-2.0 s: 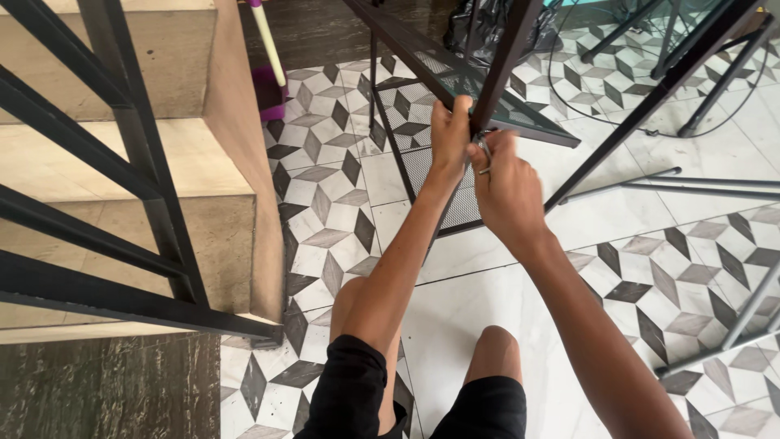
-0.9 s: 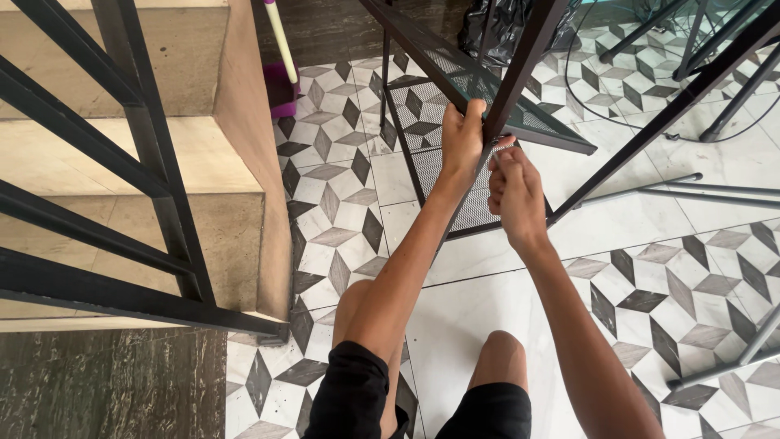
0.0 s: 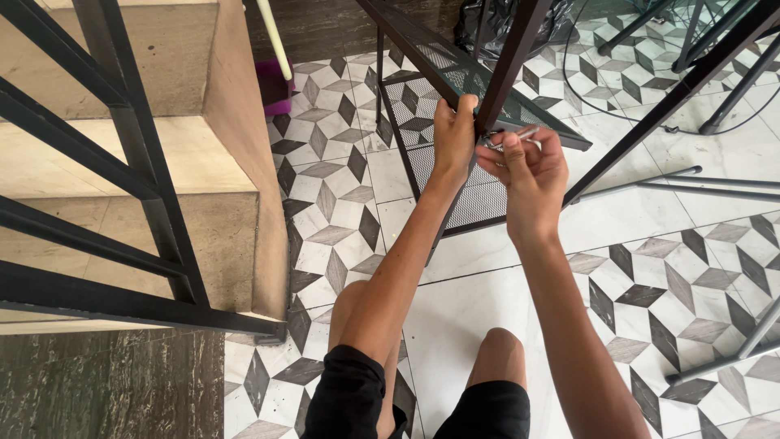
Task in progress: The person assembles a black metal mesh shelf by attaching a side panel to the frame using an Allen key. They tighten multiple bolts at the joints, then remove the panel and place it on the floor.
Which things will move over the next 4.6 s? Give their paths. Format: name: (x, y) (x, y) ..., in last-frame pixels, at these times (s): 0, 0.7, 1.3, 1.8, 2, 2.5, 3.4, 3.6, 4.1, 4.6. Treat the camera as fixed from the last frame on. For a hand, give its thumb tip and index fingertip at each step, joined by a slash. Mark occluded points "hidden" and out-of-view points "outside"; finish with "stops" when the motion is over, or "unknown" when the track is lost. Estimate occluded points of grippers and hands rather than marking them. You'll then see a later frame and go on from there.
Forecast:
black mesh shelf panel: (478, 83) (471, 79) (479, 78) (486, 76) (500, 69) (467, 108) (478, 105) (478, 104) (478, 104) (452, 111)
silver Allen key: (509, 139) hidden hidden (476, 164) (473, 163) (485, 146) hidden hidden (507, 135) (494, 149)
left hand: (472, 96)/(472, 104) (467, 99)/(465, 125) (466, 101)/(462, 120) (470, 108)/(465, 126) (468, 105)/(468, 132) (448, 118)/(451, 132) (434, 108)/(444, 122) (434, 110)/(447, 122) (432, 109)/(442, 121) (403, 120)/(416, 129)
right hand: (515, 137)/(516, 137) (484, 152)/(481, 137) (436, 165)/(451, 164) (454, 171)/(459, 170) (465, 176)/(477, 170) (501, 157)/(498, 150) (488, 162)/(497, 180) (482, 157)/(496, 184) (489, 145)/(498, 163) (485, 152)/(489, 162)

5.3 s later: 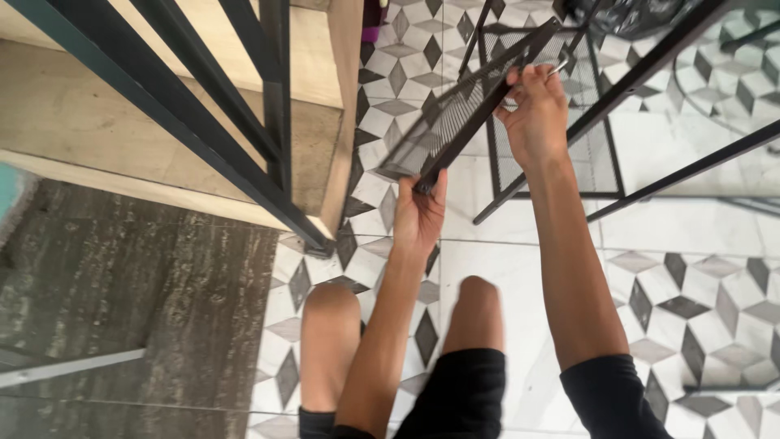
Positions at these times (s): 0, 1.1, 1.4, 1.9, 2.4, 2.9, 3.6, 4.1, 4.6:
black mesh shelf panel: (466, 110) outside hidden hidden hidden outside outside outside outside
silver Allen key: (557, 67) outside outside hidden outside outside outside outside outside
left hand: (416, 172)/(424, 173) (268, 433)/(298, 426) unknown
right hand: (531, 65)/(534, 73) outside outside unknown

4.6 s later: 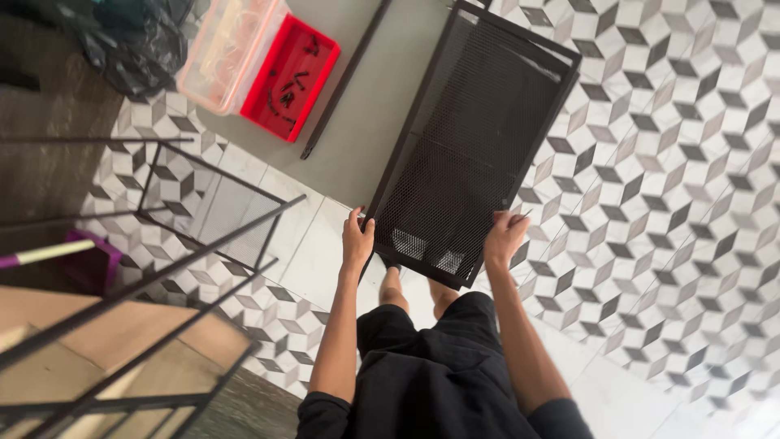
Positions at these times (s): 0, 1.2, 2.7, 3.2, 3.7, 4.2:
black mesh shelf panel: (469, 146) (414, 142) stops
black U-shaped metal tube frame: (104, 307) (104, 307) (104, 307) outside outside (9, 312)
left hand: (372, 220)/(361, 208) (297, 267)/(309, 259) outside outside outside outside
right hand: (509, 212)/(510, 220) (312, 248)/(315, 267) (41, 306)/(65, 306) outside outside unknown

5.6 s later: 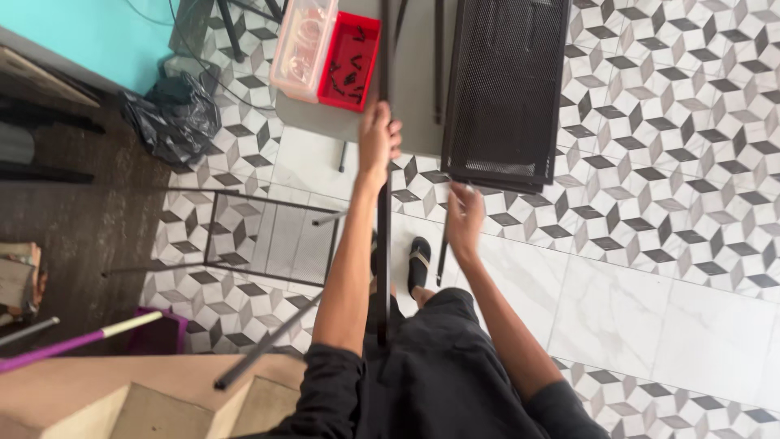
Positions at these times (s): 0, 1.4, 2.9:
black mesh shelf panel: (507, 79) (532, 62) (555, 55)
black U-shaped metal tube frame: (384, 152) (370, 83) (361, 86)
right hand: (450, 196)/(455, 190) (578, 136)/(583, 155) (566, 155)/(561, 149)

